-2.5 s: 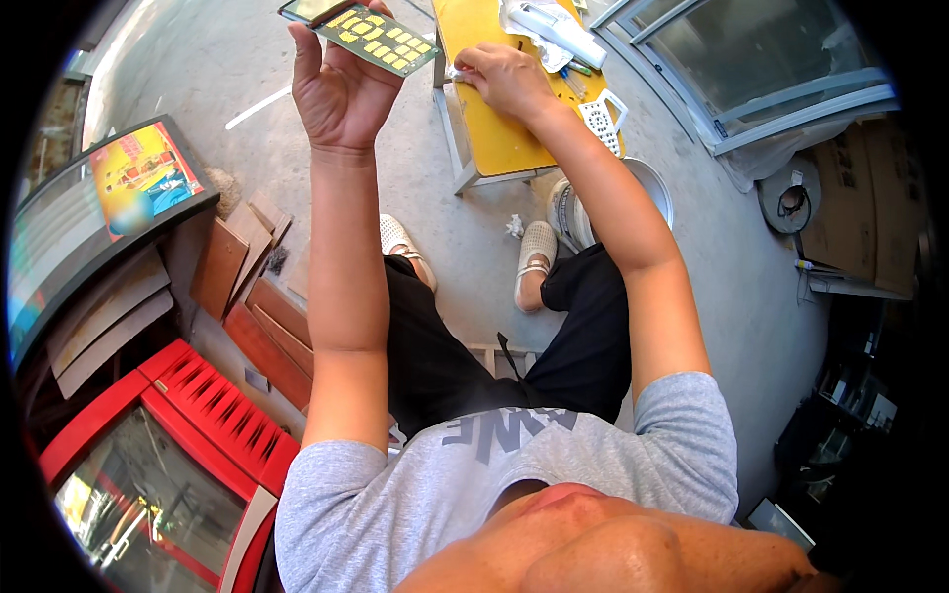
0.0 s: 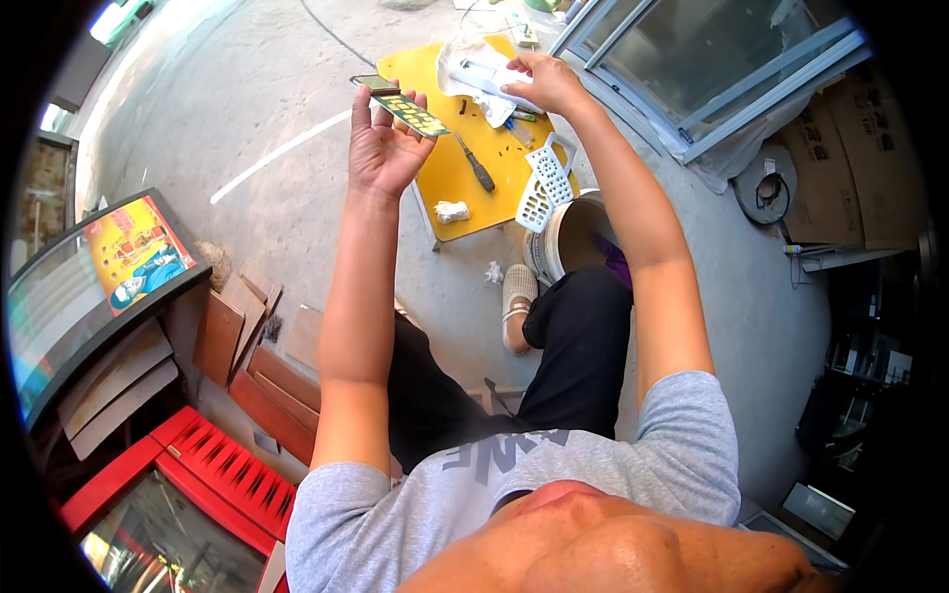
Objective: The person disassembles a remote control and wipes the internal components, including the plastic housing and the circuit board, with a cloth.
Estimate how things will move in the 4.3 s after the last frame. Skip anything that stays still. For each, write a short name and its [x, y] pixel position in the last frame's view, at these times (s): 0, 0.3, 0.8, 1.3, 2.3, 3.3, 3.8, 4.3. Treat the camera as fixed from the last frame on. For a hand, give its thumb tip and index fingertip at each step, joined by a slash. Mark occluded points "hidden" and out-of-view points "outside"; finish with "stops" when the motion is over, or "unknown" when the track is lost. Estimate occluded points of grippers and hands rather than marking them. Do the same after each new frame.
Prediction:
green circuit board with display: [403, 108] [428, 92] [435, 79] [288, 106] [387, 160] [325, 208] [348, 186] [410, 130]
white wiping cloth: [467, 77] [467, 77] [489, 62] [360, 28] [483, 124] [462, 306] [453, 294] [469, 345]
white remote back housing: [497, 80] [486, 76] [544, 42] [485, 48] [496, 65] stops
left hand: [362, 90]/[393, 82] [391, 70]/[422, 66] [388, 55]/[429, 43] [225, 110]/[268, 55] [317, 122]/[406, 80] [257, 194]/[322, 136] [286, 165]/[350, 117] [370, 121]/[395, 135]
right hand: [506, 84]/[514, 64] [492, 94]/[503, 60] [530, 51]/[552, 31] [492, 66]/[501, 40] [512, 85]/[463, 86] [484, 311]/[490, 306] [481, 312]/[471, 307] [485, 336]/[477, 324]

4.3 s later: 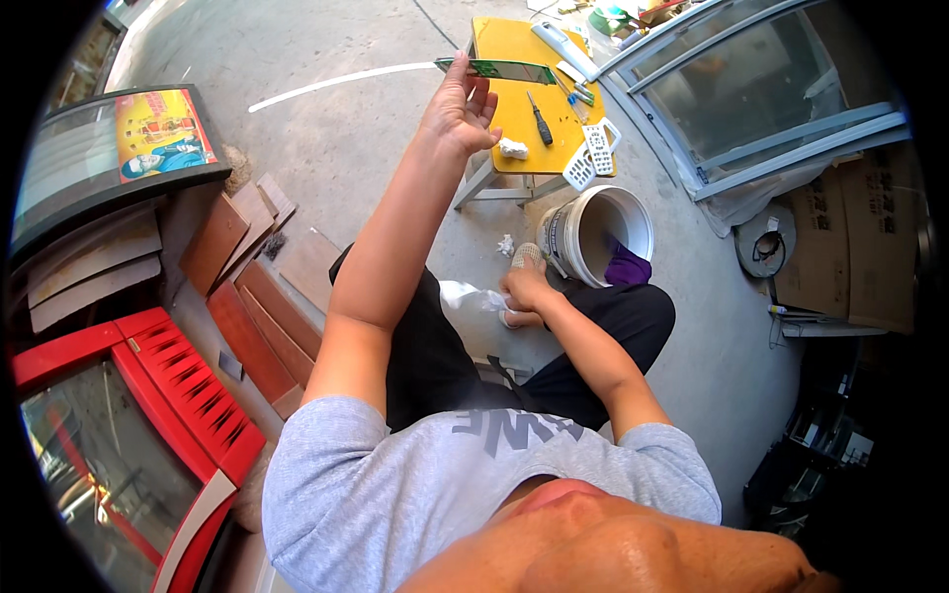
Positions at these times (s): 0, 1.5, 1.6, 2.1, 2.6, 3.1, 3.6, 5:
green circuit board with display: [497, 70] [547, 200] [547, 194] [541, 149] [536, 154] [538, 218] [548, 248] [591, 166]
white wiping cloth: [472, 298] [579, 220] [584, 217] [560, 181] [564, 184] [572, 194] [615, 242] [591, 270]
left hand: [468, 50]/[482, 70] [549, 159]/[568, 168] [549, 148]/[570, 162] [530, 96]/[555, 113] [525, 99]/[551, 112] [539, 174]/[564, 188] [549, 220]/[563, 222] [537, 117]/[535, 114]
right hand: [492, 289]/[485, 278] [650, 195]/[612, 182] [662, 197]/[615, 182] [611, 221]/[623, 196] [582, 216]/[603, 202] [593, 217]/[598, 208] [646, 228]/[639, 226] [606, 217]/[596, 205]

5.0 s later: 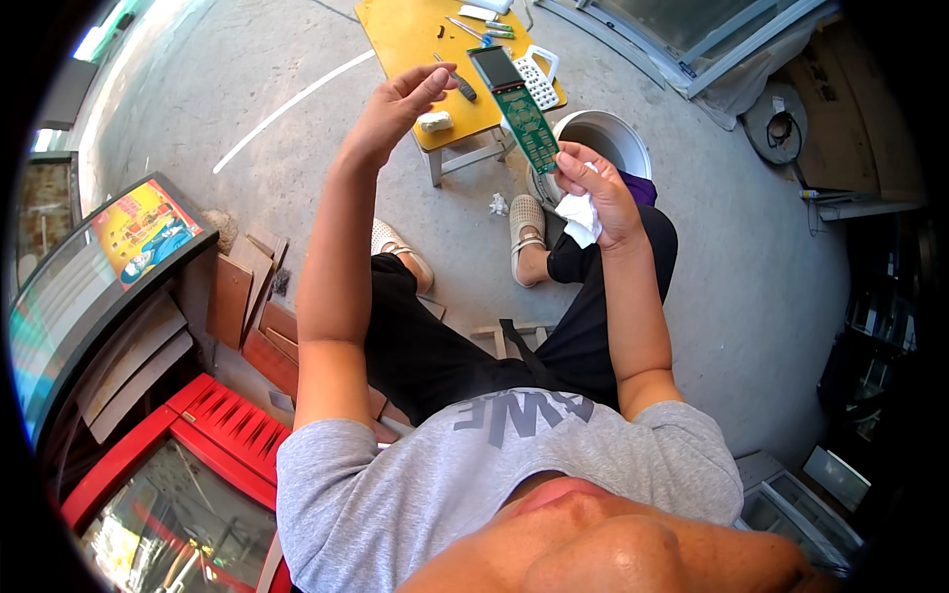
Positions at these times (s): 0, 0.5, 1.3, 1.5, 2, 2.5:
green circuit board with display: [517, 110] [521, 97] [469, 92] stops
white wiping cloth: [580, 215] [562, 191] [501, 172] [500, 175] [502, 193] [525, 199]
dark-handled screwdriver: [463, 85] [455, 71] [437, 76] stops
left hand: [446, 79]/[452, 73] [466, 93]/[459, 80] [437, 78]/[431, 56] [438, 78]/[432, 57] [439, 73]/[426, 52] [540, 212]/[527, 175]
right hand: [561, 159]/[548, 149] [550, 139]/[542, 131] [490, 123]/[488, 120] [489, 124]/[493, 116] [494, 137]/[510, 122] [548, 197]/[558, 153]

